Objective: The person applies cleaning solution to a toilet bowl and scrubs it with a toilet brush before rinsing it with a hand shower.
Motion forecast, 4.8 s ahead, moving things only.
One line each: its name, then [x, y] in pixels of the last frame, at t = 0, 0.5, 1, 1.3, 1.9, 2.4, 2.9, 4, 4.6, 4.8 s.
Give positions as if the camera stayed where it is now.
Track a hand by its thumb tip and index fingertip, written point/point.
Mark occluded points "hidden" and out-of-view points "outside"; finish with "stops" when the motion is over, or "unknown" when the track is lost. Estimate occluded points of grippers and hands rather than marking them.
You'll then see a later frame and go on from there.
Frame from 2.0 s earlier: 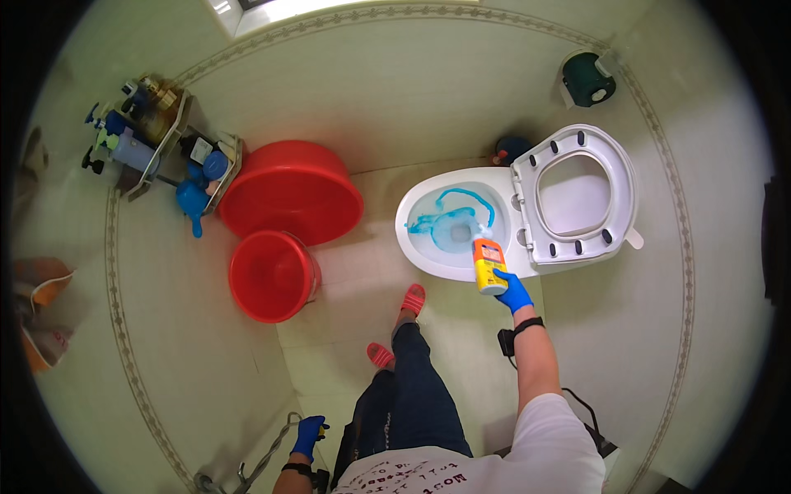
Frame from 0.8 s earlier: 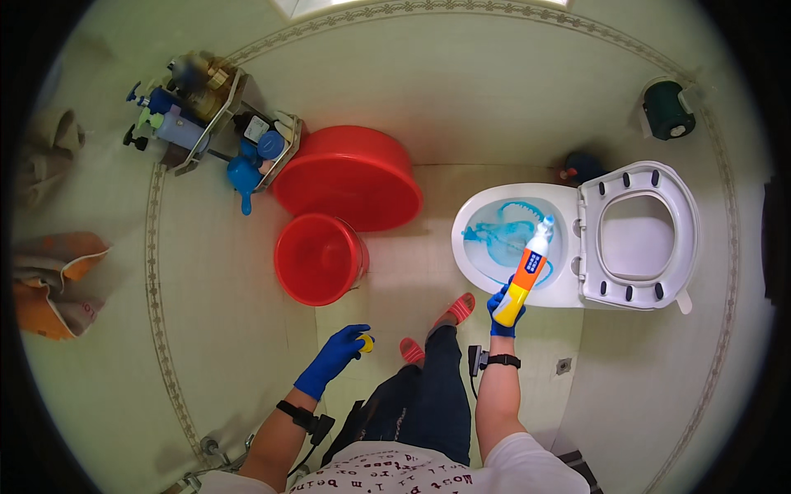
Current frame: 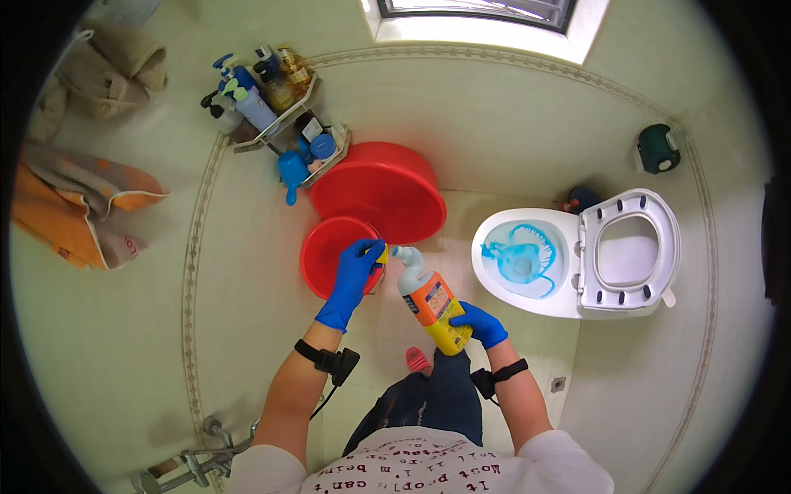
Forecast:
orange and yellow toilet cleaner bottle: [433, 304] [419, 309] [416, 312] [431, 302] [457, 162] [430, 3] outside stops
small yellow bottle cap: [381, 253] [374, 258] [389, 261] [417, 253] [457, 95] outside outside stops
left hand: [380, 244]/[381, 242] [380, 262]/[380, 249] [377, 263]/[376, 238] [409, 260]/[413, 231] [443, 121]/[437, 93] outside outside [488, 82]/[506, 51] [479, 74]/[501, 46] [479, 74]/[501, 47]
right hand: [454, 320]/[439, 308] [430, 329]/[421, 312] [420, 333]/[413, 312] [431, 324]/[427, 300] [452, 196]/[456, 167] [431, 25]/[432, 11] [427, 22]/[432, 5] [570, 204]/[575, 206] [562, 213]/[562, 218] [552, 213]/[551, 217]

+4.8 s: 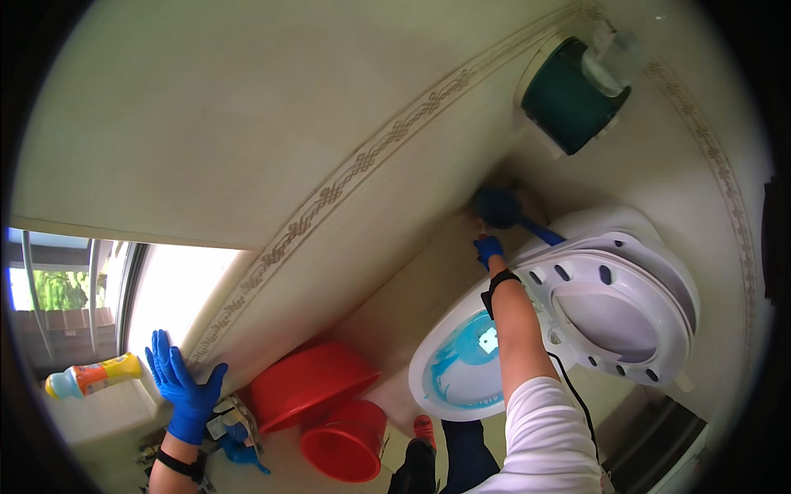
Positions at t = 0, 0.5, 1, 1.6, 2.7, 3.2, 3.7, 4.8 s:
toilet brush with pink head and white handle: [482, 227] [482, 227] [474, 231] [495, 407] [501, 349] [445, 354] [424, 387] [500, 422]
dark blue long-handled dipper: [509, 214] [535, 197] [472, 321] stops
left hand: [216, 362]/[174, 342] [221, 359]/[180, 338] [218, 358]/[180, 337] [204, 352]/[171, 326] [200, 340]/[169, 314] [182, 351]/[153, 326] [187, 349]/[159, 326] [195, 344]/[159, 332]
right hand: [477, 238]/[480, 241] [498, 205]/[500, 207] [481, 239]/[487, 244] [505, 430]/[504, 429] [469, 363]/[467, 369] [445, 376]/[446, 371] [434, 404]/[434, 405] [526, 437]/[537, 438]

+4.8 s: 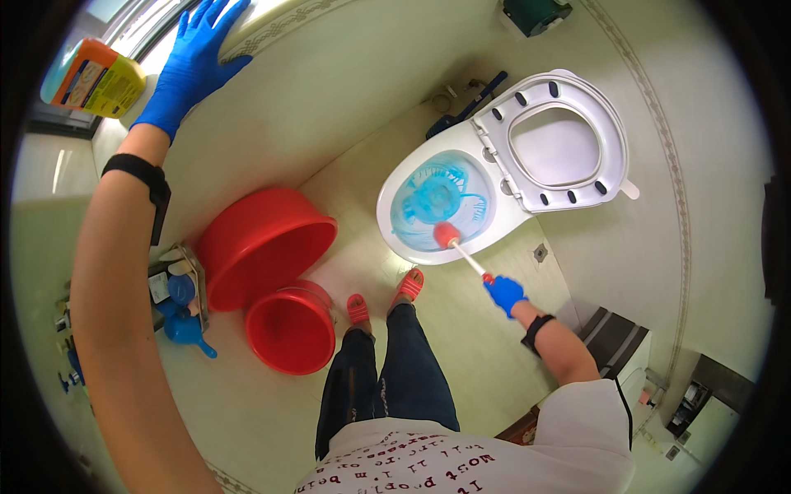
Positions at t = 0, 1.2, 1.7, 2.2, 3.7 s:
toilet brush with pink head and white handle: [466, 256] [428, 195] [440, 202] [441, 202] [405, 206]
left hand: [247, 45]/outside [232, 55]/[244, 3] [254, 41]/outside [237, 54]/[254, 2] unknown
right hand: [490, 278]/[499, 285] [428, 222]/[428, 225] [435, 217]/[439, 221] [447, 207]/[449, 209] [413, 208]/[413, 218]

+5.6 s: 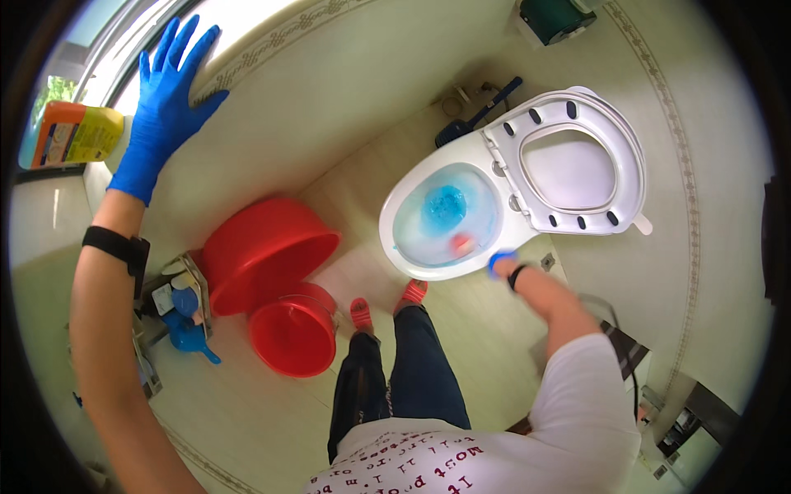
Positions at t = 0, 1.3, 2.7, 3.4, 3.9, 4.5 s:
toilet brush with pink head and white handle: [473, 248] [490, 185] [468, 272] [401, 249] [492, 255] [494, 258]
left hand: [224, 71]/[230, 16] [222, 91]/[218, 24] [224, 88]/[214, 25] unknown
right hand: [483, 259]/[483, 252] [524, 211]/[524, 207] [497, 287]/[506, 294] [400, 271]/[399, 293] [505, 271]/[509, 276] [517, 268]/[523, 270]

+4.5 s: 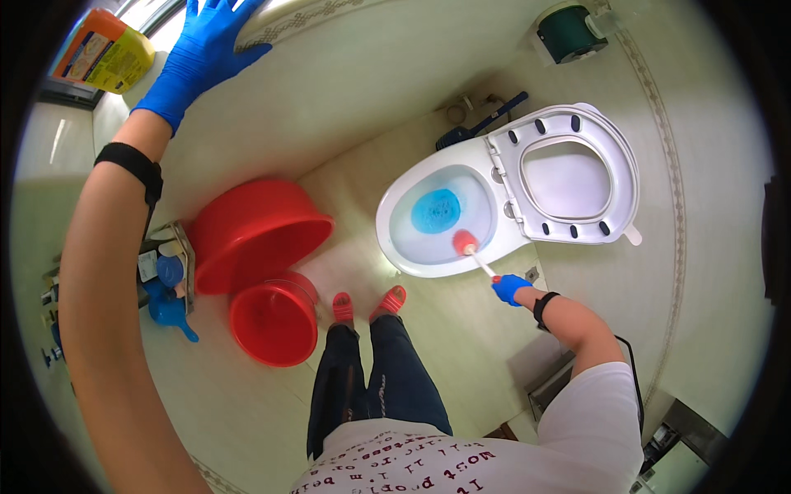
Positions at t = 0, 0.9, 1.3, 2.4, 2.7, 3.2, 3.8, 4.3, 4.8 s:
toilet brush with pink head and white handle: [478, 259] [437, 196] [393, 263] [430, 215] [431, 224] [491, 214] [502, 220] [508, 253] [491, 180]
left hand: [258, 46]/outside [253, 42]/outside [221, 52]/outside [240, 44]/outside [234, 37]/outside [246, 43]/outside [240, 39]/outside [244, 38]/outside [252, 42]/outside
right hand: [501, 270]/[506, 273] [431, 224]/[433, 234] [395, 285]/[396, 284] [422, 231]/[422, 235] [449, 242]/[451, 242] [498, 251]/[505, 261] [512, 269]/[520, 280] [516, 284]/[520, 298] [500, 216]/[507, 228]

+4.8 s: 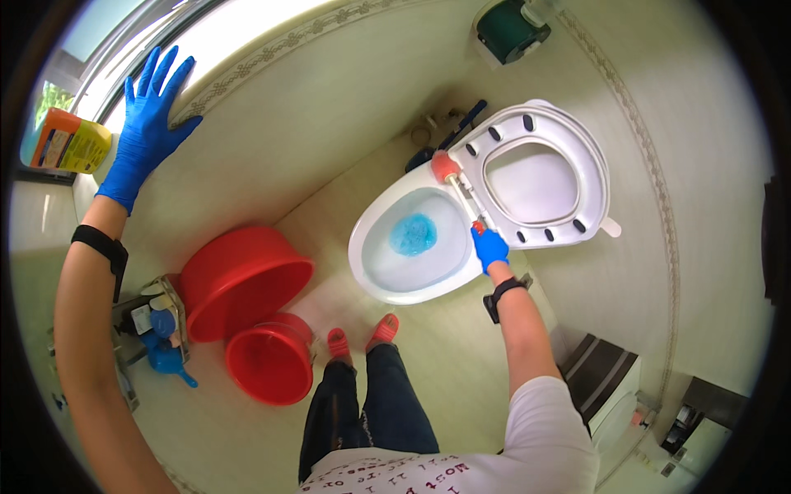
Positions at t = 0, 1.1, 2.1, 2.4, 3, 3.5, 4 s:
toilet brush with pink head and white handle: [460, 194] [454, 200] [447, 192] [420, 212] [418, 225] [431, 235] [415, 189]
right hand: [474, 230]/[484, 240] [454, 229]/[457, 248] [444, 224]/[444, 243] [431, 242]/[432, 258] [430, 256]/[436, 270] [453, 257]/[457, 274] [434, 220]/[435, 233]

